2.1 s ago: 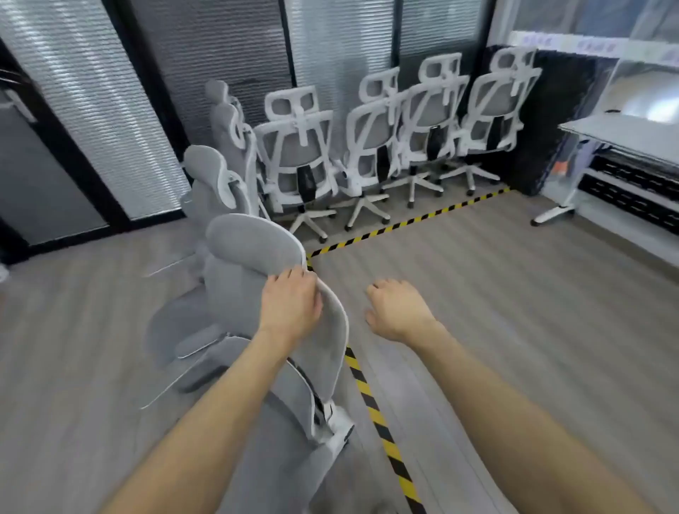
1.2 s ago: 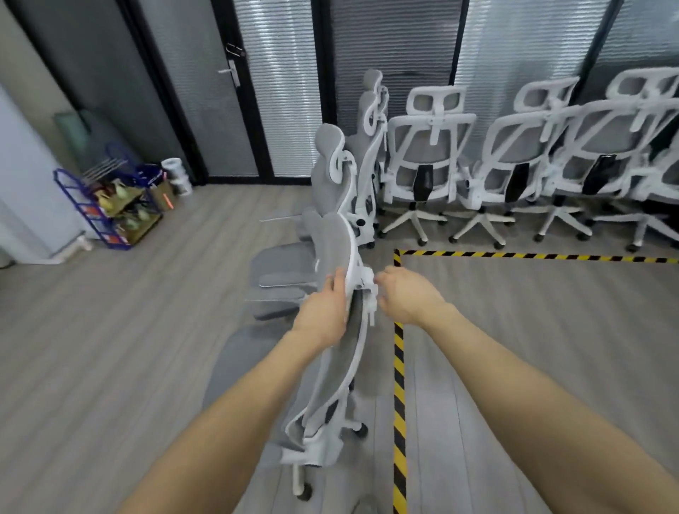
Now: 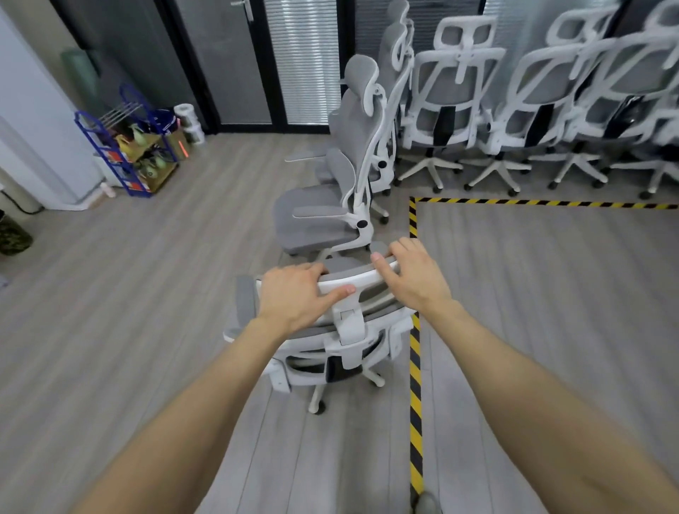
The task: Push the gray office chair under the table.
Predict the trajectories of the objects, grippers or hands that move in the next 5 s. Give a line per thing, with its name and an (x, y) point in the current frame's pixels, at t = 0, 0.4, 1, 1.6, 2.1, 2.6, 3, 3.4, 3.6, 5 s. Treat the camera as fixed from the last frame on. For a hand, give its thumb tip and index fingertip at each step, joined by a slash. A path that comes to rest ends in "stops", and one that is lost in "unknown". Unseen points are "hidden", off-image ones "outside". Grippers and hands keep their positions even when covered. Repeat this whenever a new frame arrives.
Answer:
gray office chair with white frame: (331, 323) (378, 339) (525, 419) outside outside outside hidden hidden hidden hidden
left hand: (356, 287)/(323, 279) (396, 305)/(371, 282) (589, 388)/(550, 345) outside outside unknown
right hand: (375, 255)/(392, 266) (439, 282)/(448, 300) (668, 405)/(665, 431) outside unknown

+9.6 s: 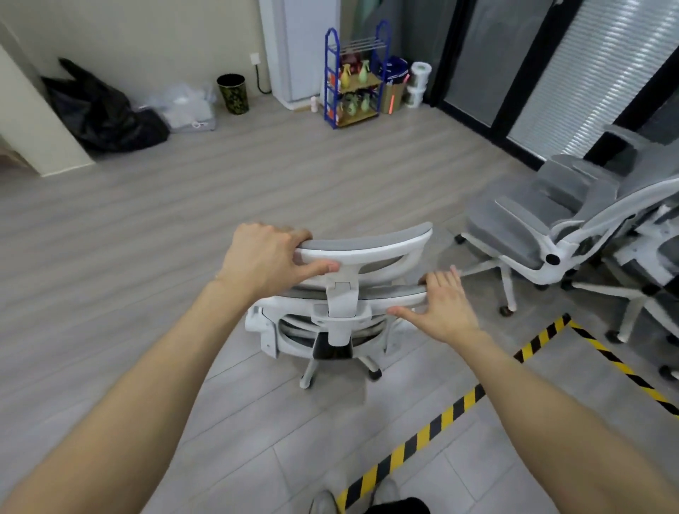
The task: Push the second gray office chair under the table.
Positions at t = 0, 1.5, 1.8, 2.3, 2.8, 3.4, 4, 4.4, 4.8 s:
gray office chair with white frame: (339, 313) outside outside outside hidden hidden hidden hidden hidden
left hand: (337, 266)/(306, 242) outside outside unknown
right hand: (389, 308)/(422, 288) (229, 511)/(202, 454) outside outside outside unknown

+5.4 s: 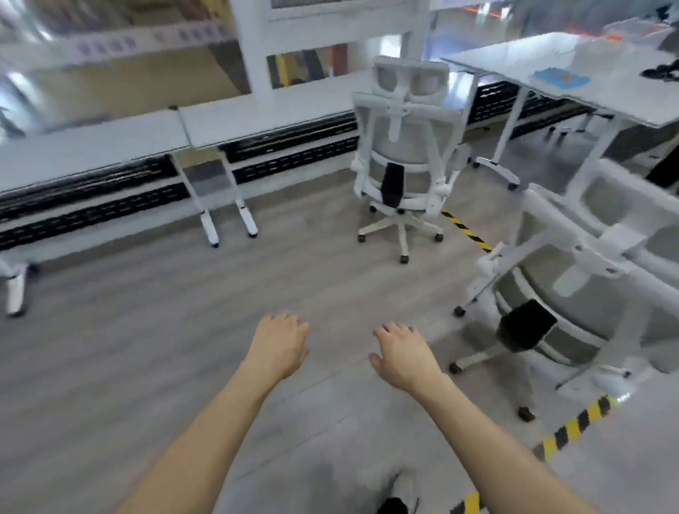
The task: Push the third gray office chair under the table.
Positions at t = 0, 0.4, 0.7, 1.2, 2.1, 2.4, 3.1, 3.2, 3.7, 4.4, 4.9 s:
left hand: (313, 345)/(306, 329) outside unknown
right hand: (370, 352)/(379, 338) outside unknown

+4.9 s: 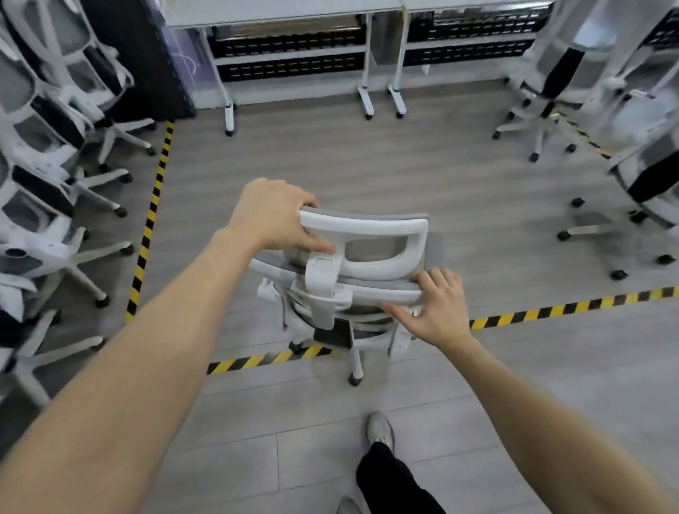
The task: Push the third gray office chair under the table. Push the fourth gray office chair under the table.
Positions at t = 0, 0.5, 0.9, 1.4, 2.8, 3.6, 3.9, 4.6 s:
gray office chair with white frame: (337, 297) (374, 208) (394, 158) (410, 108) (481, 36) (487, 29) (487, 27) hidden
left hand: (342, 248)/(315, 215) (392, 130)/(374, 117) (412, 72)/(399, 65) (429, 20)/(424, 17) outside outside outside (351, 72)/(361, 78)
right hand: (388, 299)/(416, 286) (413, 198)/(438, 197) (427, 135)/(450, 139) (437, 77)/(457, 85) (499, 1)/(514, 11) outside/(517, 5) outside (296, 84)/(291, 94)

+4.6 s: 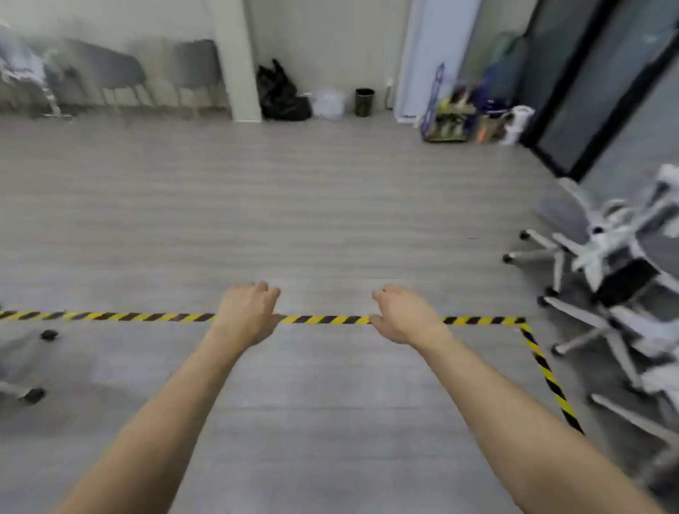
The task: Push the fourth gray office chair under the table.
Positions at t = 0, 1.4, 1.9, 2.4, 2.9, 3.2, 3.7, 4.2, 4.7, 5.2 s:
gray office chair with white frame: hidden outside outside outside outside outside outside outside (485, 494) (268, 391)
left hand: (282, 314)/(274, 298) outside outside outside outside outside outside outside (374, 474)/(378, 505) (140, 377)/(151, 402)
right hand: (371, 315)/(379, 302) outside outside outside outside outside outside outside (442, 356)/(439, 366) (245, 305)/(231, 265)

